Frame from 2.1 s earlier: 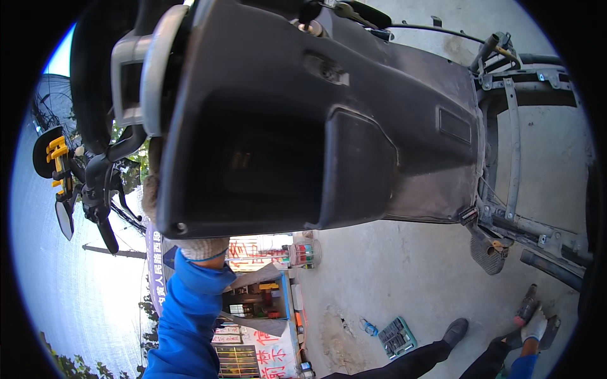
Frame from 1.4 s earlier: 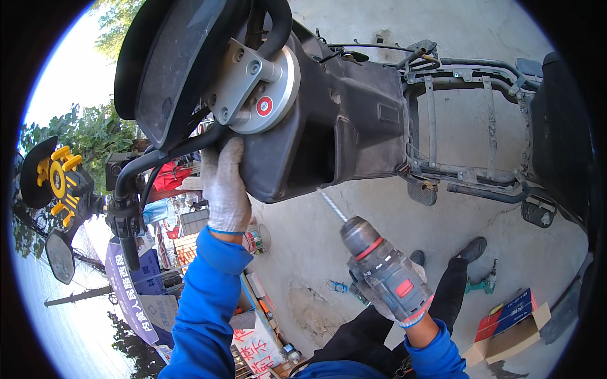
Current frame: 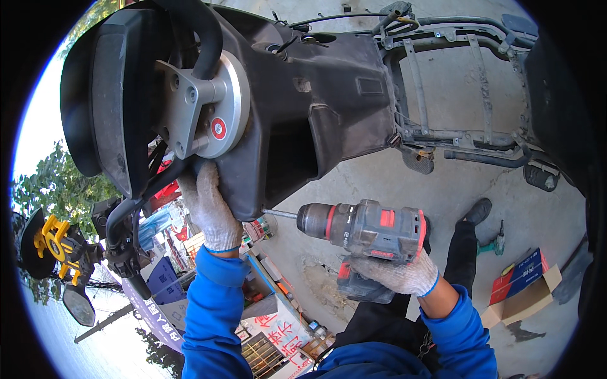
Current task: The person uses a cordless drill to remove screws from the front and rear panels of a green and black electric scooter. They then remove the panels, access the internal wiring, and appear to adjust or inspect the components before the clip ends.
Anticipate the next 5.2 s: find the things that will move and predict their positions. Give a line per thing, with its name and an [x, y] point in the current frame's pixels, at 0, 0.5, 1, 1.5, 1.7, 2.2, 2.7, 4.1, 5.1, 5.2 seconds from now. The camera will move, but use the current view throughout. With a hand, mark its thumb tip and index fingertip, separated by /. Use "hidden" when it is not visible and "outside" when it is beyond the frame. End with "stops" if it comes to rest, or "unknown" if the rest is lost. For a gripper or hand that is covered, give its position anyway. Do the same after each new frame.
grey and red cordless drill: [372, 230] [367, 244] [369, 239] [366, 248] [356, 261] [364, 236] [392, 236] [469, 249] [422, 207] [418, 203]
left hand: [206, 161]/[191, 150] [209, 162]/[189, 149] [209, 162]/[192, 148] [208, 163]/[192, 149] [208, 162]/[191, 148] [207, 167]/[189, 150] [263, 235]/[281, 218] [336, 245]/[350, 237] [356, 173]/[368, 169] [361, 178]/[370, 167]
right hand: [353, 269]/[351, 244] [348, 279]/[349, 256] [346, 270]/[343, 264] [352, 279]/[348, 257] [363, 286]/[363, 245] [364, 275]/[359, 247] [372, 280]/[371, 246] [458, 256]/[458, 245] [416, 218]/[415, 202] [413, 213]/[410, 198]

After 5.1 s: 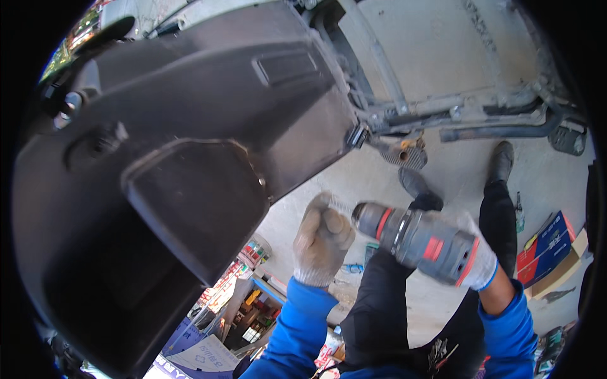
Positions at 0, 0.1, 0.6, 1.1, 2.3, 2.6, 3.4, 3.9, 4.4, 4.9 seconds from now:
grey and red cordless drill: [424, 244] [415, 236] [371, 199] [368, 156] [363, 158] [368, 158] [373, 154] [388, 156] [433, 129] [416, 162]
left hand: [308, 210]/[327, 197] [321, 212]/[331, 189] [283, 213]/[296, 212] [269, 204]/[293, 188] [273, 202]/[299, 185] [274, 203]/[296, 180] [274, 203]/[277, 173] [270, 203]/[278, 175] [288, 213]/[292, 203] [325, 191]/[333, 189]
right hand: [416, 266]/[411, 236] [409, 257]/[402, 228] [379, 217]/[359, 195] [376, 197]/[358, 181] [372, 196]/[355, 184] [374, 201]/[356, 190] [377, 196]/[360, 184] [387, 194]/[367, 181] [425, 179]/[411, 164] [411, 197]/[405, 183]

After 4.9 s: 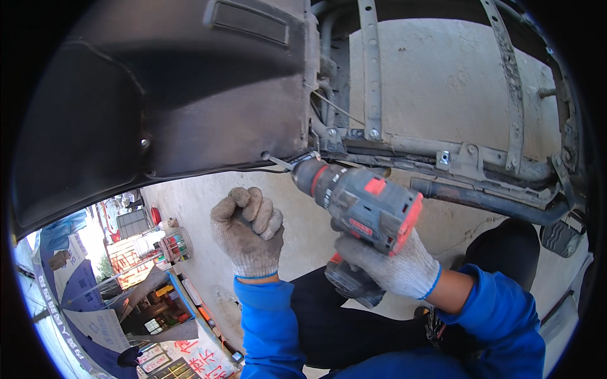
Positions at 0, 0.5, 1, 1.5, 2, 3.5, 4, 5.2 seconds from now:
grey and red cordless drill: [365, 204] [398, 158] [341, 192] [339, 170] [341, 175] [337, 182] [337, 182] [352, 180]
small black module on a cable: [302, 158] [287, 173] hidden hidden hidden hidden hidden [267, 175]
left hand: [233, 198]/[243, 200] [258, 172]/[263, 185] [233, 170]/[248, 195] [235, 155]/[251, 186] [230, 163]/[251, 197] [230, 162]/[249, 197] [229, 162]/[248, 185] [236, 161]/[256, 188]
right hand: [341, 247]/[340, 227] [372, 200]/[368, 203] [326, 249]/[324, 208] [317, 239]/[312, 216] [313, 217]/[318, 220] [305, 235]/[303, 208] [306, 228]/[311, 218] [321, 222]/[329, 236]

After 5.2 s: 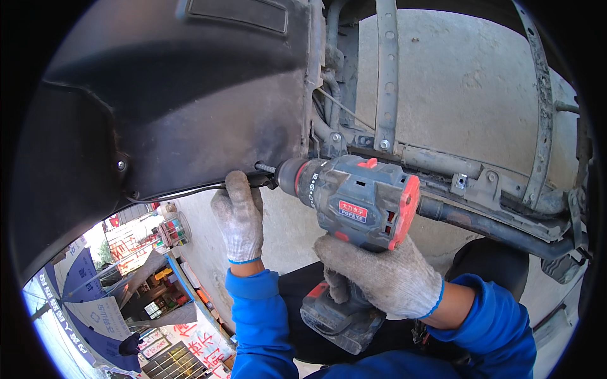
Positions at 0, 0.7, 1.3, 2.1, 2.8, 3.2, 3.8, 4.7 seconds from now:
grey and red cordless drill: [358, 201] [374, 207] [379, 230] [464, 200] [507, 314] outside outside [281, 259]
left hand: [229, 167]/[253, 192] [234, 182]/[244, 196] [257, 170]/[293, 181] [278, 182]/[300, 171] [308, 357]/[330, 347] outside outside [98, 277]/[96, 267]
right hand: [322, 249]/[330, 260] [344, 257]/[347, 264] [349, 281]/[348, 263] [408, 246]/[401, 222] [457, 336]/[460, 306] outside outside [284, 304]/[312, 294]

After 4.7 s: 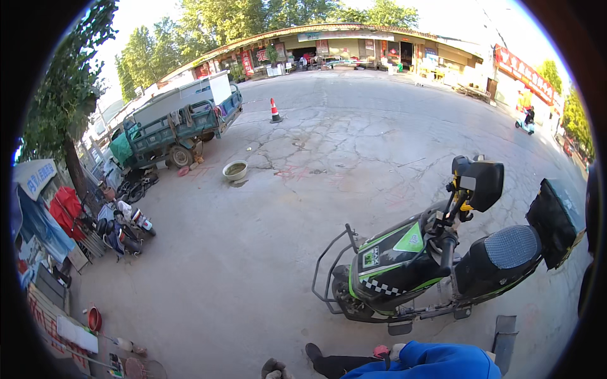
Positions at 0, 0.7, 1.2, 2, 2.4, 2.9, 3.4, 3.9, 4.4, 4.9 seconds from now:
grey and red cordless drill: [381, 352] [298, 317] [288, 318] [308, 263] [311, 243] [366, 241] [363, 229] [374, 197] [369, 203] [366, 206]
scooter handlebar with display and mirrors: [438, 227] [438, 227] [438, 227] [438, 227] [438, 227] [438, 227] [432, 238] [430, 240] [428, 239] [431, 246]
left hand: [270, 374]/[270, 365] [176, 295]/[178, 290] [200, 227]/[205, 229] [304, 155]/[305, 162] [386, 150]/[384, 155] [452, 186]/[452, 190] [464, 216]/[472, 225] [460, 216]/[464, 224] [453, 209]/[455, 214] [451, 206]/[450, 209]
right hand: [390, 365]/[393, 362] [299, 327]/[306, 330] [273, 317]/[282, 328] [301, 260]/[301, 267] [301, 235]/[297, 238] [359, 231]/[355, 236] [364, 219]/[360, 221] [381, 192]/[379, 191] [376, 197]/[374, 197] [371, 200]/[370, 201]

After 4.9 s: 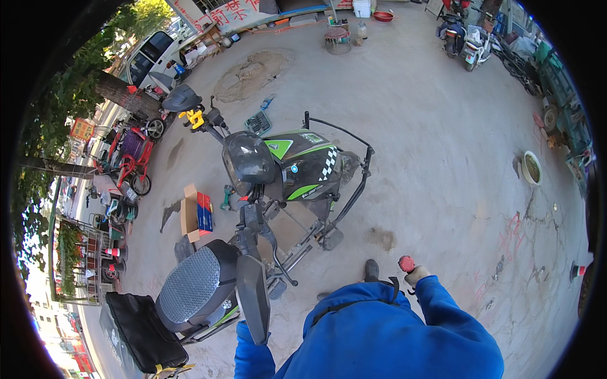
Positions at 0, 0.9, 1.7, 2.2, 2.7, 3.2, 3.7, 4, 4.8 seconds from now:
grey and red cordless drill: [407, 264] [420, 256] [418, 271] [413, 270] [388, 293] [335, 268] [314, 258] [325, 251] [320, 236]
left hand: [257, 279]/[263, 287] [276, 251]/[289, 266] [296, 216]/[312, 229] [286, 241]/[301, 250] [249, 292]/[263, 300] [289, 284]/[294, 290] [297, 257]/[297, 260] [302, 246]/[299, 245] [302, 249]/[300, 246]
right hand: [410, 278]/[411, 279] [422, 268]/[423, 268] [417, 282]/[419, 284] [416, 282]/[417, 281] [382, 306]/[384, 307] [334, 281]/[336, 278] [309, 271]/[308, 268] [318, 260]/[313, 252] [314, 250]/[324, 240]

